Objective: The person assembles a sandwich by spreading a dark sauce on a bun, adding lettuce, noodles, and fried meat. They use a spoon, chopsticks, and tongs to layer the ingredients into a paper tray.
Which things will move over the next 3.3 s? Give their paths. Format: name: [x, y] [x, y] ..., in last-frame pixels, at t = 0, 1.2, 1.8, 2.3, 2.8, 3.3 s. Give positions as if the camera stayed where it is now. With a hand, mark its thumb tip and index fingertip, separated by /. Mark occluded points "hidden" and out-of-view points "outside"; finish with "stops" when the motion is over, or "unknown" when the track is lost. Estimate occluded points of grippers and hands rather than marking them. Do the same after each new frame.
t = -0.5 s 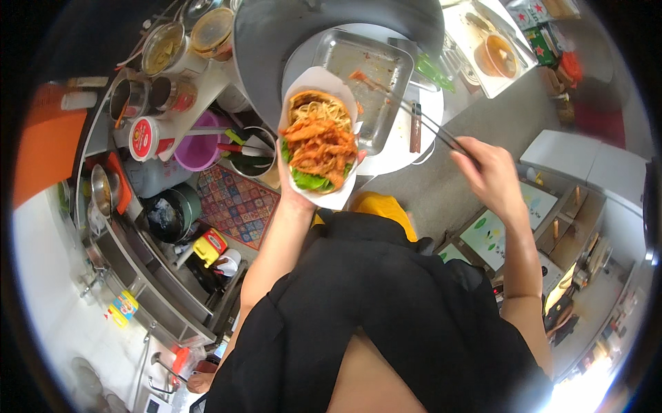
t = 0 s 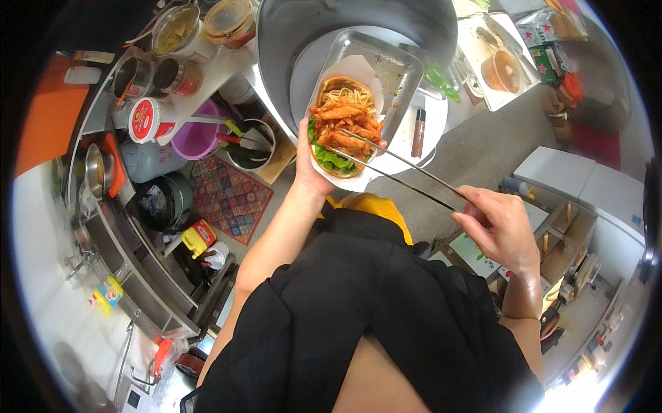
paper tray with sandwich: [344, 124] [333, 146] [317, 159] [318, 141] [324, 131] [343, 115]
metal tongs: [416, 182] [438, 116] [365, 109] [372, 115] stops
green-handled metal spatula: [431, 73] [431, 73] [431, 73] [433, 65] [436, 61] [449, 65]
left hand: [310, 107]/[355, 95] [290, 132]/[337, 116] [271, 141]/[325, 123] [277, 119]/[330, 108] [294, 113]/[338, 100] [309, 99]/[352, 90]
right hand: [461, 216]/[464, 197] [467, 168]/[470, 155] [347, 132]/[380, 119] [444, 76]/[454, 76] [448, 64]/[450, 60] [491, 58]/[492, 56]

